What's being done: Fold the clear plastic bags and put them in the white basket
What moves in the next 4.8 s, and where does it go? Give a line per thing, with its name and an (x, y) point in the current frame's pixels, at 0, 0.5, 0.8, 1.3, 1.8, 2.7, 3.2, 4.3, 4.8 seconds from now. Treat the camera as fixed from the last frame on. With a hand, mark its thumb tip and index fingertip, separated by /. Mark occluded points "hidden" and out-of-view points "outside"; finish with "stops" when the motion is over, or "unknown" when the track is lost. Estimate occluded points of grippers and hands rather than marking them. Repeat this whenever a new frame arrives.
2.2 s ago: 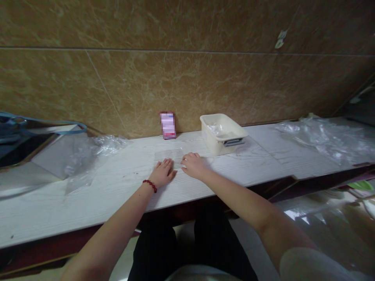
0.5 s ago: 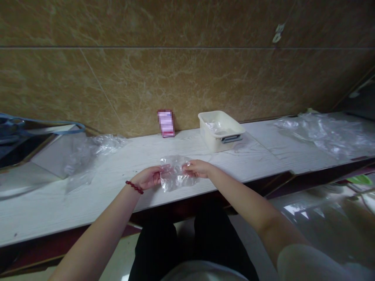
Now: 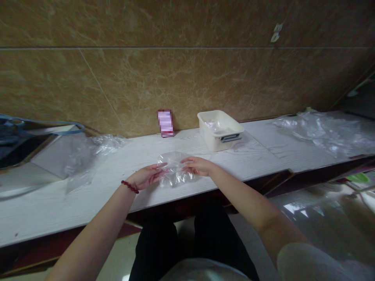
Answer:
clear plastic bag: (175, 169) (175, 170) (176, 165) (176, 167) (175, 170) (188, 165) (219, 122) (214, 125) (217, 125)
left hand: (162, 171)/(166, 164) (161, 166)/(165, 166) (166, 166)/(166, 162) (166, 169)/(166, 164) (166, 174)/(166, 163) (178, 172)/(176, 155) (209, 126)/(206, 117) (207, 126)/(207, 120) unknown
right hand: (185, 165)/(181, 163) (185, 163)/(185, 161) (185, 161)/(188, 155) (183, 167)/(185, 166) (186, 172)/(186, 156) (198, 169)/(202, 163) (227, 124)/(229, 118) unknown

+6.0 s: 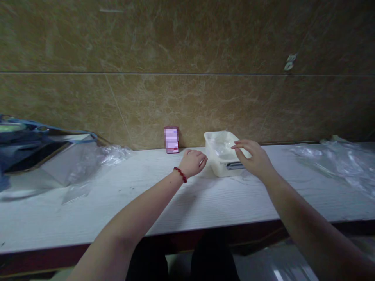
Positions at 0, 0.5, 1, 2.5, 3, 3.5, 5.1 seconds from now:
clear plastic bag: hidden (101, 161) hidden (154, 173) (162, 189) (165, 194) (171, 132)
left hand: (206, 159)/(205, 161) (110, 170)/(106, 165) unknown
right hand: (236, 150)/(232, 149) (174, 173)/(171, 174) (175, 175)/(173, 176) (170, 163)/(171, 163) (165, 171)/(167, 165) (181, 166)/(184, 164) (185, 117)/(182, 117)

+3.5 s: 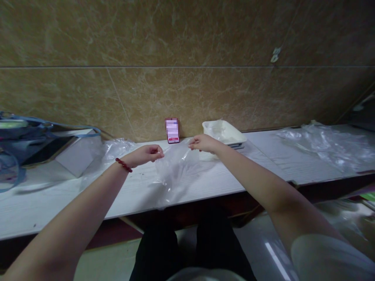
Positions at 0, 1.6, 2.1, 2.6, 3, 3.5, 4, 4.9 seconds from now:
clear plastic bag: (177, 170) (175, 121) (171, 118) (177, 124) (175, 121) (179, 163) (181, 164) (175, 163)
left hand: (165, 156)/(162, 158) (163, 113)/(161, 116) (159, 105)/(158, 108) (168, 116)/(165, 114) (164, 120)/(164, 121) (169, 173)/(173, 169) (162, 177)/(165, 165) (158, 159)/(157, 162)
right hand: (188, 148)/(190, 147) (187, 107)/(184, 107) (186, 104)/(184, 103) (185, 106)/(184, 106) (186, 117)/(184, 116) (188, 172)/(186, 172) (189, 164)/(187, 163) (168, 165)/(165, 163)

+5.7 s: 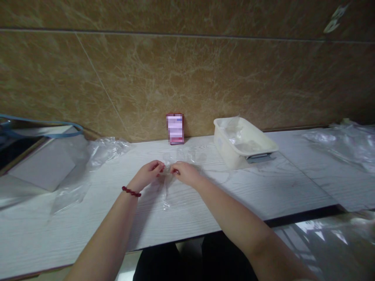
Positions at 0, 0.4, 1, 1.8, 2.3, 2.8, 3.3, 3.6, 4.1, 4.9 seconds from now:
left hand: (165, 165)/(165, 169) (167, 181)/(169, 173) (167, 189)/(168, 172) (165, 193)/(167, 168) (175, 189)/(179, 180) (173, 189)/(178, 180) (174, 188)/(178, 179) (175, 188)/(177, 180) (172, 190)/(173, 171) (166, 193)/(167, 171)
right hand: (176, 173)/(170, 174) (178, 176)/(174, 179) (186, 178)/(176, 180) (201, 158)/(200, 153) (187, 177)/(178, 177) (185, 172)/(182, 168) (182, 169)/(183, 169) (184, 168)/(184, 168) (180, 174)/(180, 171) (184, 173)/(183, 168)

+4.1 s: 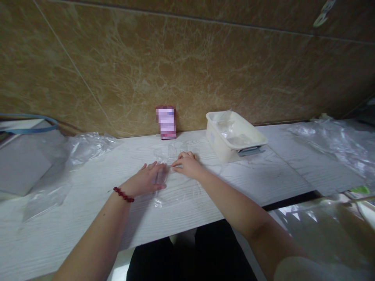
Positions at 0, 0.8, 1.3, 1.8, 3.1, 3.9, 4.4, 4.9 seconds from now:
clear plastic bag: (178, 174) (177, 174) (178, 173) (182, 170) stops
left hand: (164, 186)/(165, 167) (157, 189)/(159, 167) (157, 173)/(155, 158) (174, 163)/(174, 159) (180, 156)/(180, 157) (179, 160)/(179, 156) (187, 168)/(189, 159) (191, 174)/(188, 163)
right hand: (172, 169)/(172, 166) (176, 169)/(175, 163) (195, 152)/(197, 150) (196, 152)/(199, 147) (191, 153)/(187, 151) (190, 164)/(188, 160) stops

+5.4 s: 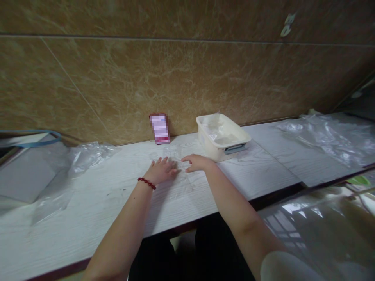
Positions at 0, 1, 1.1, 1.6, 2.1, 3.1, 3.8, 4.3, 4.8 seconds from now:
clear plastic bag: (175, 169) (169, 178) (169, 179) (165, 195) (163, 205) (166, 178) stops
left hand: (176, 170)/(174, 162) (155, 203)/(157, 201) (154, 205)/(157, 202) (144, 233)/(149, 223) (146, 228)/(151, 222) (151, 179)/(150, 176) (152, 177)/(153, 172) (166, 179)/(166, 169) (165, 182)/(157, 172)
right hand: (187, 173)/(181, 161) (191, 202)/(186, 189) (191, 207)/(185, 188) (186, 201)/(176, 193) (186, 202)/(178, 202) (179, 173)/(178, 170) (180, 170)/(180, 164) (167, 174)/(165, 168) (172, 174)/(174, 162)

